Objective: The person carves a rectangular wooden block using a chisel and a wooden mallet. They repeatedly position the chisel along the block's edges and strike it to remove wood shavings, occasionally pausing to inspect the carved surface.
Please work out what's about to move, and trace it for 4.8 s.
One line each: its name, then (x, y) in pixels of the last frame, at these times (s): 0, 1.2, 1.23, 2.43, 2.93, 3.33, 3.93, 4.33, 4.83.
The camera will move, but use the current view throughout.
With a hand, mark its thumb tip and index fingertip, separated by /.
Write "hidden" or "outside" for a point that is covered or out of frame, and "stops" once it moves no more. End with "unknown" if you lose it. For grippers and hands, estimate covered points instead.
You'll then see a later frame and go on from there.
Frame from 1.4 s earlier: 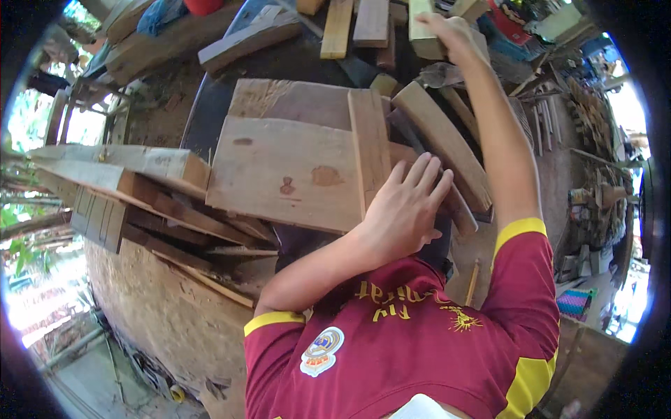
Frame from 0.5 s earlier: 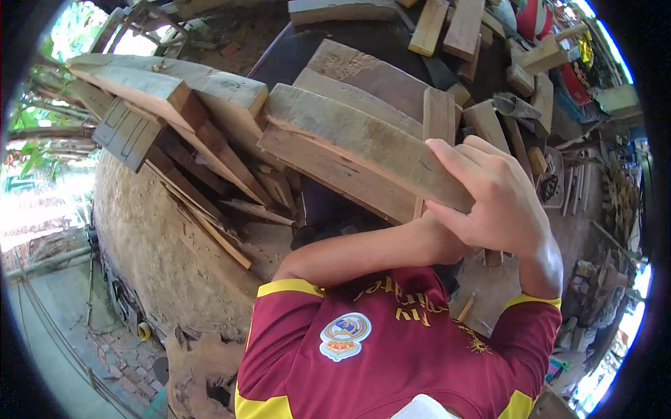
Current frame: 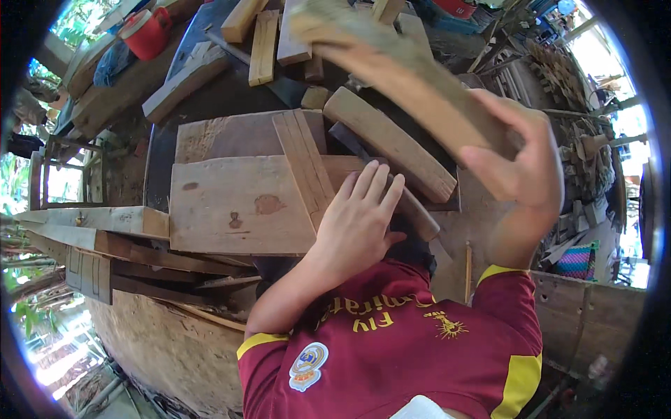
rough-sawn curved wooden beam: (404, 79) (338, 84) (353, 82) (232, 216) (269, 202) (272, 200) (310, 200) (287, 199) (288, 205)
pencil-marked wooden block: (304, 168) (304, 168) (304, 168) (304, 168) (304, 168) (304, 168) (304, 168) (304, 168) (392, 200)
wooden-handled chisel: (388, 183) (388, 183) (388, 183) (388, 183) (388, 183) (379, 183) (392, 199) (395, 207) (468, 221)
left hand: (400, 232)/(400, 177) (386, 228)/(400, 189) (386, 228)/(399, 188) (414, 218)/(415, 186) (400, 236)/(403, 205) (395, 230)/(403, 201) (401, 244)/(406, 204) (349, 200)/(332, 159) (344, 211)/(333, 168)
right hand: (465, 155)/(465, 93) (422, 160)/(420, 99) (429, 157)/(427, 98) (320, 219)/(286, 177) (420, 156)/(413, 150) (388, 242)/(388, 219) (365, 259)/(366, 239) (360, 270)/(367, 248) (414, 261)/(434, 244)

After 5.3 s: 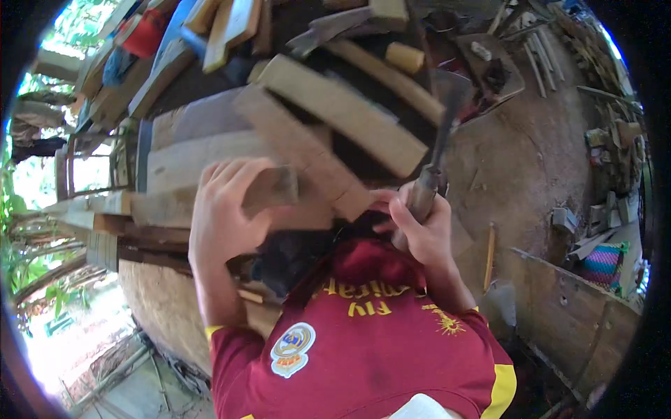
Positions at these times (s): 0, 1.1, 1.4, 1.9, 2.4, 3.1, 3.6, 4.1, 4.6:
rough-sawn curved wooden beam: (215, 197) (194, 193) (200, 183) (219, 191) (225, 190) (219, 195) (225, 193) stops
pencil-marked wooden block: (304, 152) (313, 138) stops
wooden-handled chisel: (432, 168) hidden hidden hidden (471, 251) (418, 228) (445, 207) (314, 37) (229, 61)
left hand: (276, 206)/(264, 163) (248, 235)/(206, 164) (255, 232)/(214, 157) (281, 198)/(252, 131) (295, 182)/(265, 127) (276, 203)/(257, 162) (232, 235)/(225, 232) (245, 229)/(244, 209) (249, 226)/(253, 206)
right hand: (397, 205)/(410, 201) (403, 325)/(404, 332) (393, 319)/(394, 327) (406, 314)/(406, 320) (459, 239)/(456, 240) (366, 220)/(376, 230) (391, 187)/(411, 209) (286, 50)/(304, 43) (222, 70)/(226, 58)

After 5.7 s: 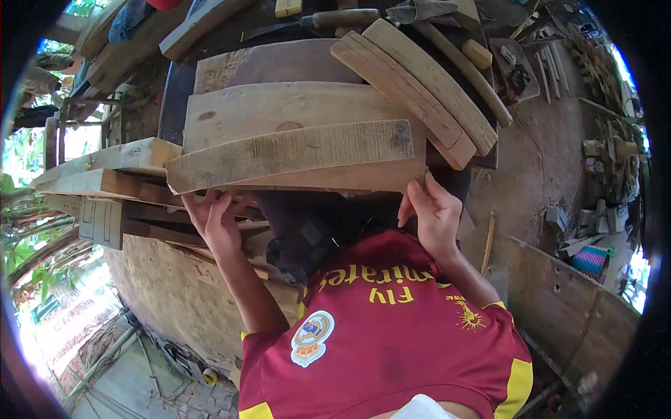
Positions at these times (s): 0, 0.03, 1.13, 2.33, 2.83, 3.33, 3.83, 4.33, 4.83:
rough-sawn curved wooden beam: (290, 151) (290, 151) (291, 159) (288, 162) (288, 158) (289, 167) (288, 164) (283, 161) (285, 150)
left hand: (225, 195)/(188, 174) (227, 197)/(189, 175) (252, 197)/(217, 175) (202, 168)/(213, 166) (280, 197)/(269, 166) (341, 200)/(343, 190) (339, 188)/(333, 174) (292, 183)/(295, 173) (301, 173)/(305, 173)
right hand: (412, 184)/(401, 175) (412, 184)/(401, 176) (413, 195)/(423, 159) (408, 190)/(426, 157) (403, 195)/(424, 153) (395, 215)/(416, 163) (397, 191)/(417, 150) (388, 193)/(410, 144) (388, 183)/(412, 135)

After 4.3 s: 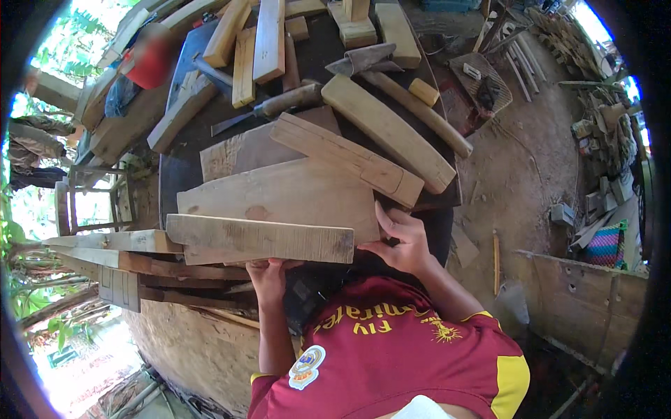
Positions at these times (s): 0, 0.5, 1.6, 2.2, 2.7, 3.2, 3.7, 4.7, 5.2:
rough-sawn curved wooden beam: (260, 238) (262, 228) (254, 221) (266, 215) (263, 211) (264, 211) (260, 213) (264, 212) (266, 211)
pencil-marked wooden block: (348, 157) (348, 157) (348, 157) (348, 157) (349, 151) (443, 173) (444, 174) (406, 180) (362, 185)
wide knotted wooden board: (278, 209) (274, 201) (263, 203) (283, 191) stops
left hand: (274, 253)/(279, 242) (281, 244)/(287, 241) (305, 223)/(280, 188) (300, 224)/(272, 192) (290, 221)/(269, 186) (290, 224)/(267, 189) (288, 226)/(272, 193) (300, 228)/(276, 191) (305, 228)/(275, 190)
right hand: (360, 250)/(370, 203) (358, 240)/(372, 193) (370, 229)/(381, 189) (382, 224)/(394, 192) (386, 201)/(407, 157) (519, 189)/(522, 158) (527, 163)/(511, 130) (472, 116)/(443, 89) (353, 104)/(349, 94)

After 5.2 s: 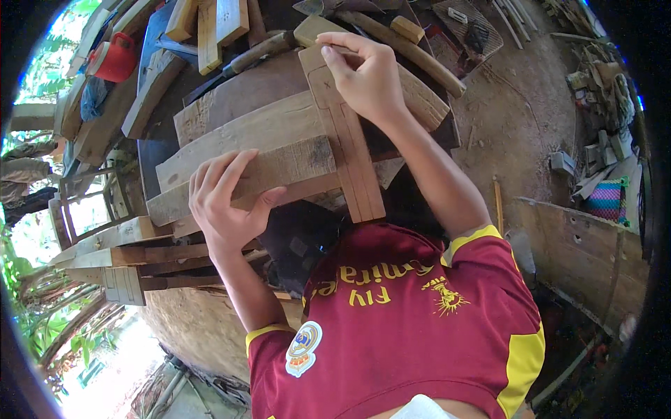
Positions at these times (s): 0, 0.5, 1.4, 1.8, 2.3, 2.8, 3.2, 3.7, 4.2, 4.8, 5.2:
wooden-handled chisel: (236, 66) (236, 66) (236, 66) (236, 66) (236, 66) (236, 66) (244, 61) (248, 51) (293, 4) (428, 184) (437, 179)
thick pale wooden mallet block: (377, 69) (377, 69) (377, 69) (377, 69) (366, 63) (492, 89) (505, 139) (486, 135) (477, 129) (493, 119) (495, 119)
left hand: (288, 187)/(251, 152) (285, 185)/(250, 151) (275, 184)/(242, 152) (282, 186)/(241, 151) (285, 184)/(243, 144) (284, 174)/(242, 130) (268, 64)/(257, 40) (267, 55)/(260, 37) (332, 30)/outside (500, 224)/(512, 190) (504, 218)/(511, 182)
right hand: (324, 51)/(319, 42) (368, 97)/(363, 75) (345, 121)/(340, 85) (373, 97)/(374, 68) (387, 102)/(392, 60) (495, 146)/(478, 99) (483, 185)/(485, 130) (456, 198)/(460, 133) (447, 195)/(448, 130) (520, 175)/(482, 125) (523, 173)/(481, 130)

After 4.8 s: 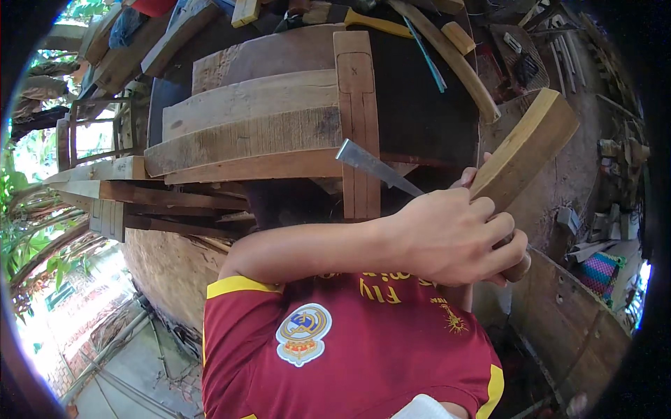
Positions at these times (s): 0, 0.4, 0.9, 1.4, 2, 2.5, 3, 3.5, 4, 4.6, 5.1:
wooden-handled chisel: (430, 201) (441, 199) (431, 219) (409, 253) (420, 234) (425, 215) (440, 205) (451, 192) (455, 186) stops
thick pale wooden mallet block: (517, 157) (519, 157) (496, 157) (441, 124) (427, 114) (417, 110) (414, 108) (414, 105) (414, 99) stops
left hand: (489, 266)/(513, 236) (495, 261)/(515, 228) (477, 293)/(471, 272) (454, 326)/(444, 310) (461, 307)/(457, 288) (458, 290)/(468, 267) (506, 239)/(507, 221) (519, 214)/(525, 197) (510, 207)/(507, 193) (509, 219)/(511, 193) (507, 219)/(507, 191)
right hand: (526, 223)/(504, 159) (529, 222)/(501, 163) (468, 200)/(465, 156) (376, 205)/(424, 150) (375, 174)/(415, 134) (381, 164)/(420, 122) (378, 159)/(426, 119) (382, 161)/(419, 110) (381, 160)/(421, 109) (382, 157)/(429, 107) (381, 154)/(434, 105)

